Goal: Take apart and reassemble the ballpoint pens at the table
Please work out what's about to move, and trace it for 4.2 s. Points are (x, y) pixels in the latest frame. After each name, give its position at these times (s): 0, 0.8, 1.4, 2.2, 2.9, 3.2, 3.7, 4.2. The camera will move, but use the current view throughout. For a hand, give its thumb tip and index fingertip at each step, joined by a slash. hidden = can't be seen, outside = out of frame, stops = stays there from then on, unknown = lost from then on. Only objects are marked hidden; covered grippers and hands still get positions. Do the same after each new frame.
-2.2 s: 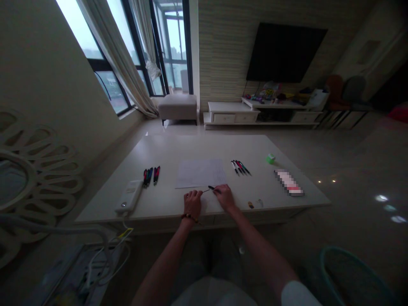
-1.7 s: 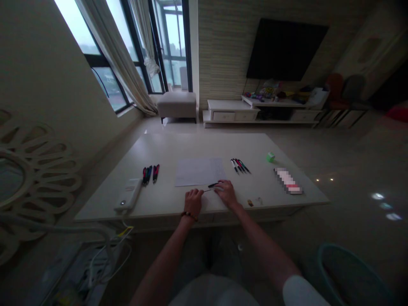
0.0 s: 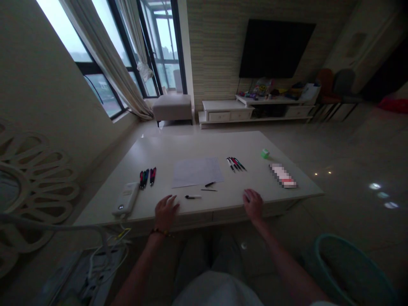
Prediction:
thin ink refill: (209, 190) (206, 190) (203, 190) (198, 193) stops
left hand: (176, 204)/(175, 197) (190, 194)/(193, 191) (191, 194)/(194, 192) (193, 198)/(197, 193) (195, 197)/(196, 196) stops
right hand: (244, 196)/(243, 191) (211, 189)/(210, 189) (208, 190)/(208, 189) (196, 193)/(196, 192) (210, 187)/(212, 187) (210, 190)/(207, 190) (205, 191)/(203, 192) (204, 192)/(202, 192)

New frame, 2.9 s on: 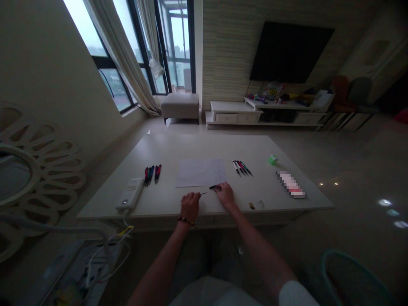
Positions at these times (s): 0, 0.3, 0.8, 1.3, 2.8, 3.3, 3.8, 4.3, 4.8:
black pen grip section: (215, 187) (214, 186) (215, 186) (215, 186) (212, 191) (214, 191) (204, 196) stops
right hand: (215, 189)/(216, 189) (215, 193)/(213, 192) (210, 193)/(208, 193) (209, 193)/(207, 194) (216, 193)/(214, 191) (217, 192)/(216, 191) (206, 196)/(204, 195) (207, 192)/(208, 203) (206, 196)/(207, 200)

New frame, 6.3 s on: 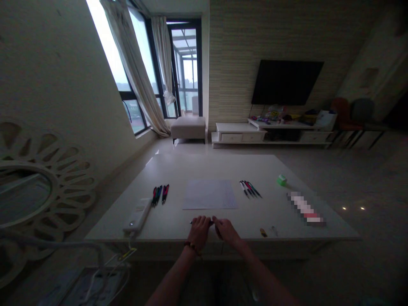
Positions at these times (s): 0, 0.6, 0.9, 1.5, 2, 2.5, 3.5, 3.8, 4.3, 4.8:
white pen barrel: (204, 222) (201, 225) (202, 224) (197, 212) (262, 208) (252, 190) (237, 191) (237, 192) (235, 195) (238, 196)
black pen grip section: (212, 223) (212, 225) (211, 225) (230, 219) (249, 213) (240, 199) (228, 196) (228, 193) (228, 199) (229, 197)
left hand: (211, 224)/(211, 224) (207, 225)/(210, 225) (206, 226)/(210, 224) (202, 209)/(204, 211) (231, 228)/(232, 228) (201, 215)/(201, 207) (201, 215)/(202, 206) unknown
right hand: (215, 219)/(216, 232) (210, 222)/(213, 230) (210, 223)/(212, 233) (220, 228)/(221, 219) (266, 203)/(259, 204) (259, 182)/(256, 192) (236, 184)/(230, 191) (227, 190)/(226, 194) (228, 198)/(226, 202) (229, 196)/(226, 197)

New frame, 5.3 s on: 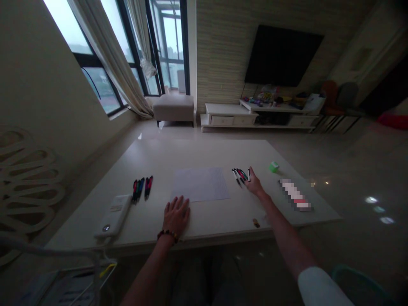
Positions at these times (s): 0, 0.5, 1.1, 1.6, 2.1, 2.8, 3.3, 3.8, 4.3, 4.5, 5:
black pen grip section: (237, 184) (252, 180) (250, 183) (250, 183) (250, 183) hidden hidden hidden hidden hidden hidden
red pen barrel: (149, 184) (149, 184) (149, 184) (149, 183) (184, 197) (208, 217) (206, 219) (208, 221) (204, 211) stops
black pen grip section: hidden hidden (145, 197) (170, 203) (199, 209) (218, 221) (215, 221) (217, 222) (212, 216) (210, 215) (208, 213)
left hand: (188, 210)/(189, 200) (188, 211)/(189, 201) (168, 198)/(165, 195) (148, 194)/(149, 193) (197, 210)/(198, 210) (209, 226)/(212, 221) (210, 222)/(210, 228) (209, 222)/(210, 229) (203, 214)/(205, 214) stops
right hand: (246, 180)/(248, 169) (249, 175)/(248, 170) (257, 192)/(257, 189) (258, 197)/(256, 195) (218, 212)/(216, 225) (221, 211)/(221, 225) (218, 211)/(220, 223) (217, 210)/(217, 223) (211, 210)/(212, 215) stops

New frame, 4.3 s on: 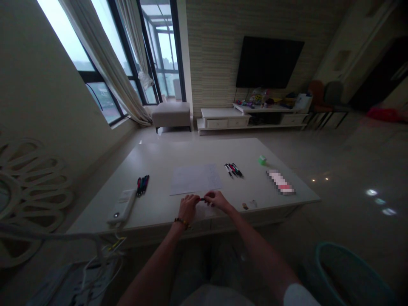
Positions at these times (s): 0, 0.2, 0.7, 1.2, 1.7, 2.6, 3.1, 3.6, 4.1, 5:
black pen grip section: (205, 200) (204, 200) (202, 199) (202, 198) (201, 197) (202, 198) (201, 197) (202, 198) (201, 198) (205, 191)
right hand: (204, 195)/(206, 200) (204, 196)/(206, 201) (203, 196)/(204, 199) (203, 196)/(204, 198) (202, 196)/(204, 197) (202, 195)/(204, 198) (202, 195)/(203, 198) (201, 195)/(202, 198) (201, 195)/(202, 199) (203, 191)/(205, 188)

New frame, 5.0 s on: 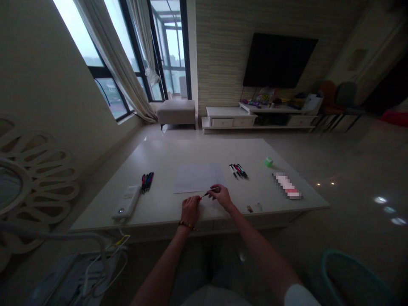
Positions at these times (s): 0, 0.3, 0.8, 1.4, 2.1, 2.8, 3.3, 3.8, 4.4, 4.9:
red pen barrel: (201, 197) (200, 198) (199, 199) (202, 199) (203, 201) (201, 203) (196, 201) (196, 201) (192, 197) (193, 197)
black pen grip section: (210, 191) (205, 194) (219, 190) (211, 190) stops
thin ink refill: hidden hidden (205, 195) (206, 199) (211, 201) (210, 197) (212, 197) (212, 197) (209, 196) (202, 197)
left hand: (197, 202)/(201, 199) (199, 201)/(201, 197) (199, 201)/(201, 201) (200, 204)/(203, 202) (202, 204)/(205, 203) (202, 203)/(204, 200) (145, 272)/(148, 265) unknown
right hand: (208, 192)/(210, 189) (206, 191)/(207, 190) (222, 189)/(223, 189) (209, 199)/(209, 196) (214, 203)/(215, 195) (216, 201)/(216, 198) unknown

